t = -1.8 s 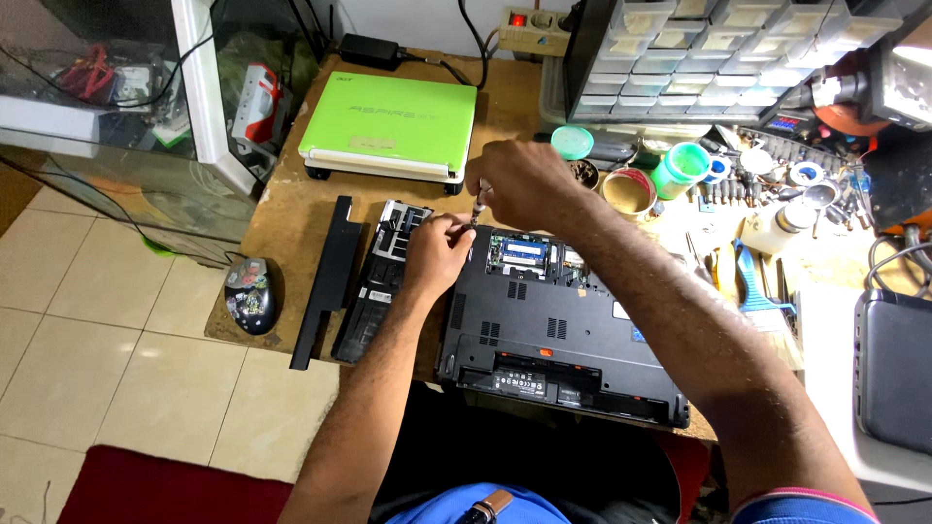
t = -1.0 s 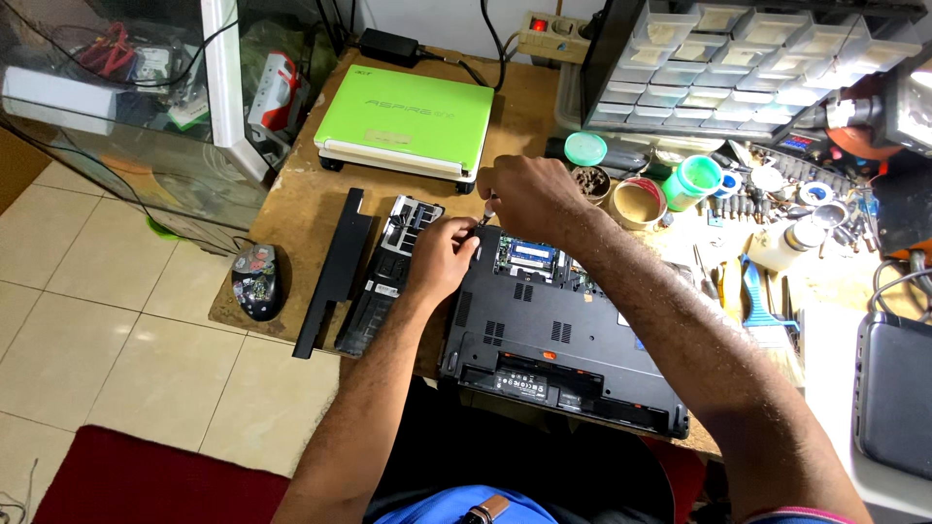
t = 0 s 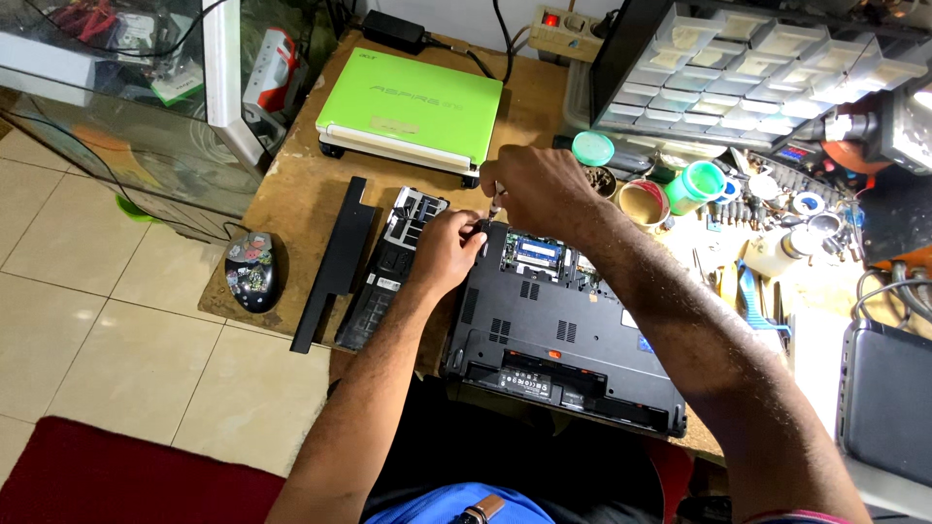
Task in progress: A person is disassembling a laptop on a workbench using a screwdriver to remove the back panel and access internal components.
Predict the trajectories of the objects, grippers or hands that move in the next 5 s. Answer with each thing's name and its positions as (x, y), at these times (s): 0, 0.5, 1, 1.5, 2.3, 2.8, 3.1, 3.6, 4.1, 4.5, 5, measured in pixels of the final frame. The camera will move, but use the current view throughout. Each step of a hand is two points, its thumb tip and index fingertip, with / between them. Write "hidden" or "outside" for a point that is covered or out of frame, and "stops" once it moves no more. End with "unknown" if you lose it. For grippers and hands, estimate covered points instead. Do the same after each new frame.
black and silver screwdriver: (497, 201) (539, 182) (734, 252) (737, 264) (719, 262) (731, 258) (730, 259) (731, 258) (725, 268) (761, 263) (731, 282)
left hand: (484, 236)/(479, 218) (475, 220)/(475, 219) (405, 255)/(403, 248) (529, 257)/(527, 252) (562, 257)/(559, 264) (559, 258)/(557, 264) (558, 259)/(556, 264) (558, 259)/(557, 265) (561, 262)/(559, 266) (610, 273)/(614, 268) (640, 283)/(637, 283)
right hand: (497, 202)/(493, 201) (541, 184)/(540, 173) (733, 251)/(738, 251) (745, 264)/(743, 262) (722, 266)/(707, 234) (735, 258)/(720, 246) (739, 257)/(714, 241) (716, 270)/(714, 255) (723, 268)/(726, 257) (755, 263)/(761, 258) (731, 283)/(737, 269)

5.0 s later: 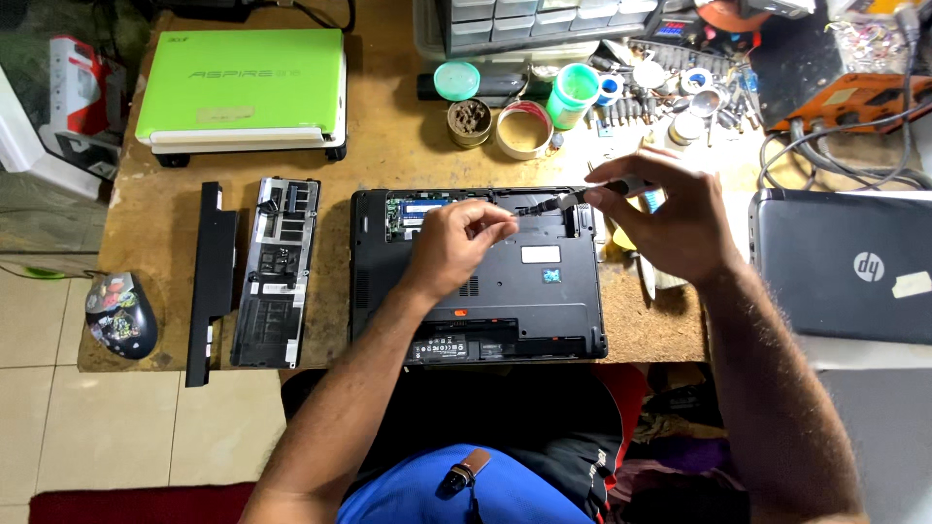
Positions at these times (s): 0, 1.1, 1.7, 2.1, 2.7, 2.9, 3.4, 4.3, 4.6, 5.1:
black and silver screwdriver: (585, 196) (503, 276) (499, 276) (512, 263) (501, 266) (506, 265) (511, 262) (517, 268) (521, 254) (461, 271)
left hand: (510, 219)/(512, 219) (296, 254)/(292, 248) (399, 274)/(407, 251) (486, 332)/(478, 260) (501, 282)/(501, 264) (501, 282)/(501, 270) (500, 282)/(499, 272) (501, 278)/(501, 271) (480, 263)/(475, 264) (319, 238)/(320, 239)
right hand: (587, 197)/(587, 181) (523, 286)/(520, 281) (507, 275)/(506, 262) (513, 277)/(511, 260) (509, 268)/(507, 254) (512, 267)/(513, 257) (516, 270)/(510, 257) (526, 275)/(516, 270) (531, 255)/(530, 252) (462, 271)/(464, 265)

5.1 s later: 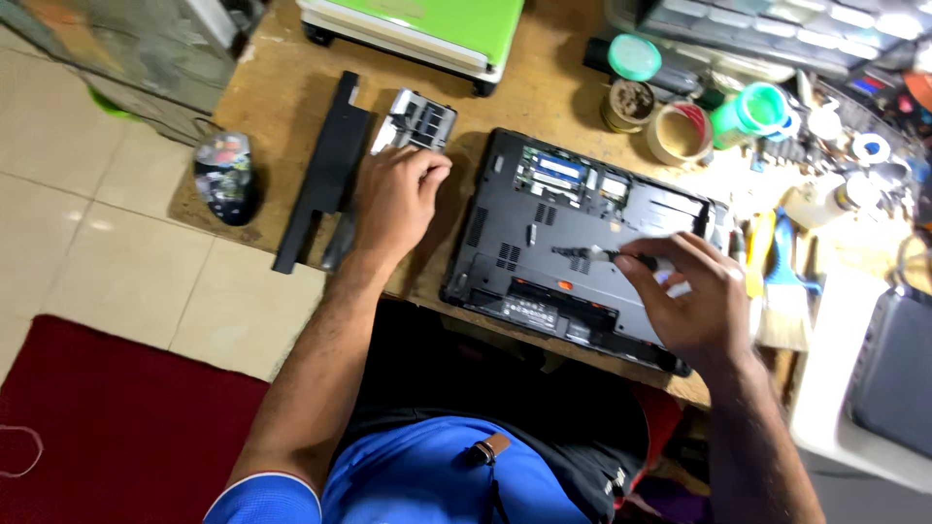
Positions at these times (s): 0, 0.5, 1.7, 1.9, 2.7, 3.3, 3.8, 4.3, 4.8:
black and silver screwdriver: (612, 256) (603, 251) (607, 264) (599, 271) (562, 294) (554, 294) (558, 294) (568, 291) (571, 280)
left hand: (450, 169)/(449, 170) (416, 190)/(409, 172) (545, 257)/(545, 233) (539, 270)/(551, 247) (525, 273)/(556, 268) (510, 261)/(542, 252) (514, 260)/(542, 251) (519, 257)/(537, 252) (512, 289)/(514, 284)
right hand: (613, 257)/(618, 251) (609, 250)/(613, 246) (622, 264)/(625, 255) (605, 274)/(603, 264) (565, 296)/(572, 296) (562, 305)/(554, 292) (562, 311)/(564, 288) (569, 298)/(574, 293) (582, 283)/(586, 283)

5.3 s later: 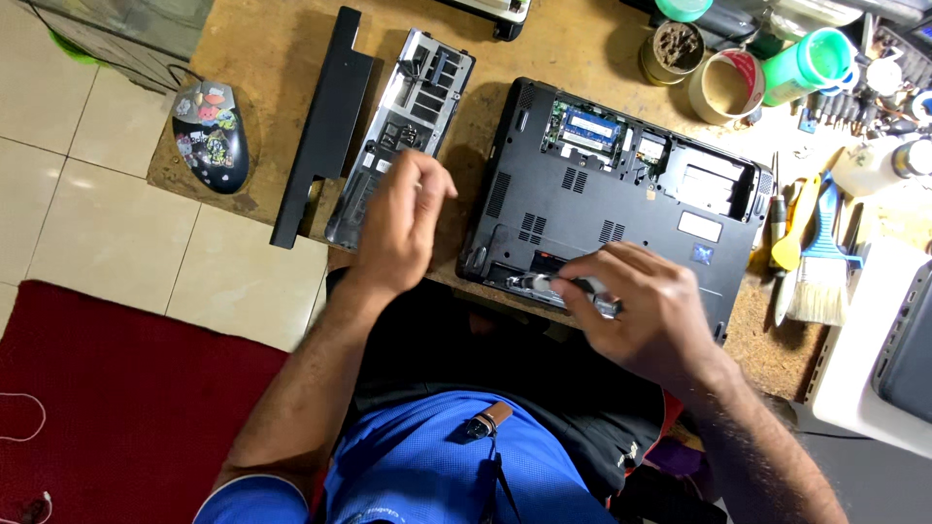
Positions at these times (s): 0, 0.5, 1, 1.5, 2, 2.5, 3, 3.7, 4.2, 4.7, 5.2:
black and silver screwdriver: (561, 287) (514, 286) (496, 286) (488, 293) (500, 278) (509, 277) (515, 277) (653, 251) (685, 317) (645, 318) (625, 312)
left hand: (443, 176)/(452, 190) (402, 133)/(381, 137) (399, 125)/(394, 130) (415, 111)/(413, 99) (396, 118)/(397, 123) (475, 273)/(483, 266) (477, 277)/(487, 267) (454, 169)/(459, 154) (408, 115)/(416, 96) (547, 202)/(557, 171) (593, 233)/(603, 198)
right hand: (563, 284)/(562, 282) (530, 299)/(536, 300) (512, 294)/(519, 302) (496, 306)/(502, 301) (531, 308)/(511, 285) (532, 294)/(513, 275) (537, 282)/(518, 279) (664, 256)/(674, 251) (686, 321)/(688, 315) (652, 322)/(653, 315) (620, 316)/(653, 326)

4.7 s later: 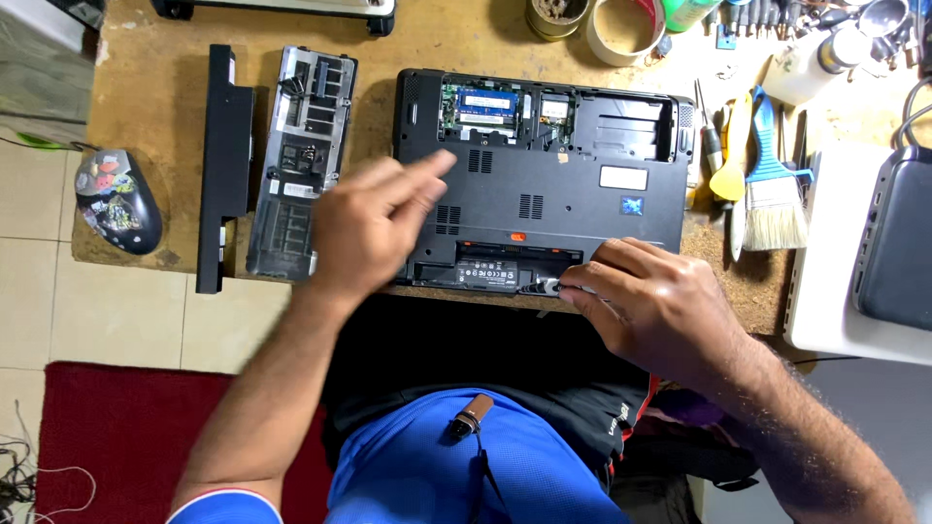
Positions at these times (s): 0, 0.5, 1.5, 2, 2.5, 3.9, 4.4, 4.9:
black and silver screwdriver: (561, 287) (538, 285) (535, 291) (534, 290) (545, 291) (704, 275) (726, 308) (701, 302)
left hand: (440, 191)/(443, 157) (490, 212)/(495, 173) (487, 217)/(499, 193) (497, 234)/(501, 230) (509, 295)/(513, 291) (320, 115)/(324, 110) (407, 126)/(409, 126) (537, 189)/(538, 191)
right hand: (567, 289)/(569, 282) (534, 291)/(568, 293) (545, 314)/(538, 288) (547, 315)/(540, 288) (554, 299)/(553, 289) (695, 283)/(708, 263) (725, 309)/(727, 308) (714, 317)/(707, 308)

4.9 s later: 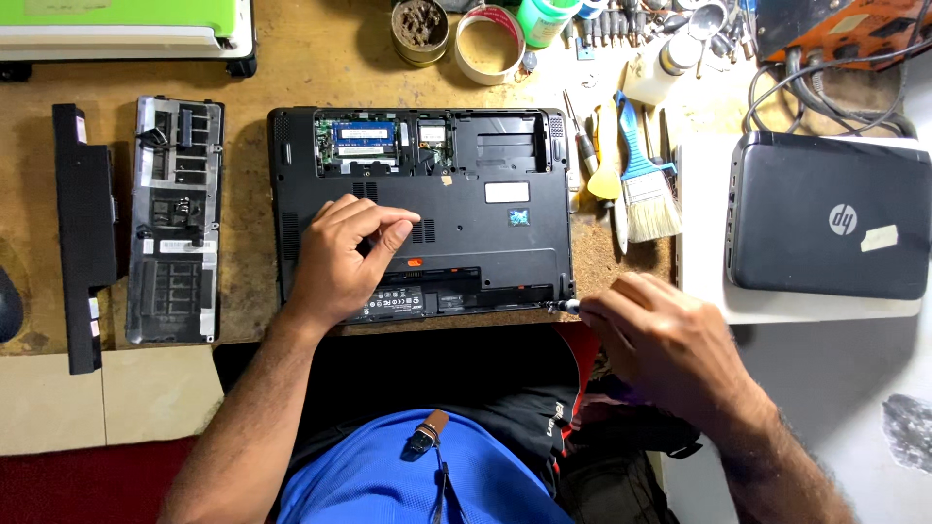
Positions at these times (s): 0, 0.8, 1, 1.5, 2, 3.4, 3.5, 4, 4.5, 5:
black and silver screwdriver: (580, 306) (566, 309) (570, 307) (569, 309) (573, 309) (637, 276) (652, 287) (644, 295) (606, 294) (593, 290)
left hand: (409, 221)/(414, 222) (405, 229)/(414, 227) (407, 230)/(416, 229) (532, 317)/(532, 308) (537, 316)/(540, 305) (182, 161)/(190, 153) (180, 147)/(182, 144) (445, 211)/(444, 214) (579, 267)/(582, 264) (568, 270)/(570, 268)
right hand: (592, 318)/(586, 310) (571, 340)/(560, 293) (571, 329)/(569, 302) (580, 327)/(577, 301) (595, 317)/(585, 313) (637, 289)/(651, 278) (652, 291)/(664, 289) (643, 295)/(651, 294) (630, 300)/(618, 296) (616, 301)/(599, 290)

